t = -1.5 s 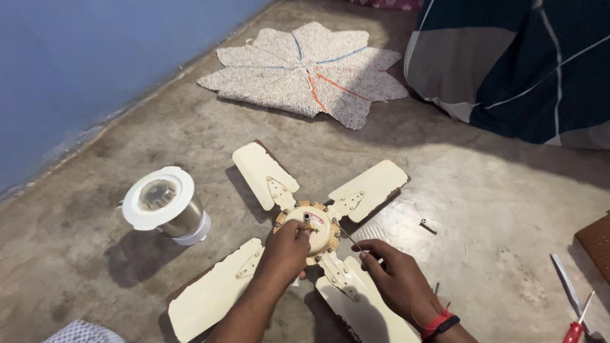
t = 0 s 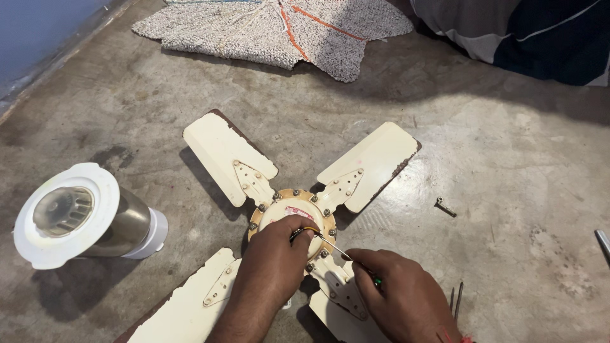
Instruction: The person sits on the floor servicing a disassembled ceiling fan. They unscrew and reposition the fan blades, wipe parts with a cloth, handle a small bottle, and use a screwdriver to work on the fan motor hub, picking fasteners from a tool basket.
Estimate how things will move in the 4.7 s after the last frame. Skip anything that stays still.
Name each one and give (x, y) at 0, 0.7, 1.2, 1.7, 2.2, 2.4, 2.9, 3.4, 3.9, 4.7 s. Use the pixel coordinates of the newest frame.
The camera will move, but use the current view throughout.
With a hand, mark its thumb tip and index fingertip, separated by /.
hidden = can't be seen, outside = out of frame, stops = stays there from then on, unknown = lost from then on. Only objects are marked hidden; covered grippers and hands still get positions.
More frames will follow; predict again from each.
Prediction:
green-handled screwdriver: (358, 266) (361, 265) (354, 269) (356, 268) (363, 284) (365, 282) (362, 259) (352, 263) stops
yellow and black wires: (305, 230) (308, 231) (313, 233) (318, 238) (320, 243) (319, 242) (313, 230) (302, 230) (305, 230) (309, 229)
left hand: (308, 233)/(311, 231) (311, 236)/(315, 231) (319, 233)/(314, 234) (321, 242)/(318, 236) (324, 248)/(322, 240) (326, 244)/(327, 235) (318, 230)/(316, 228) (305, 234)/(302, 228) (312, 231)/(308, 227) (320, 233)/(322, 241)
right hand: (356, 270)/(351, 253) (354, 267)/(349, 249) (347, 264)/(339, 262) (356, 273)/(349, 262) (354, 264)/(339, 264) (360, 260)/(343, 256) (359, 255)/(346, 241) (349, 263)/(333, 245) (346, 270)/(331, 251) (346, 265)/(336, 253)

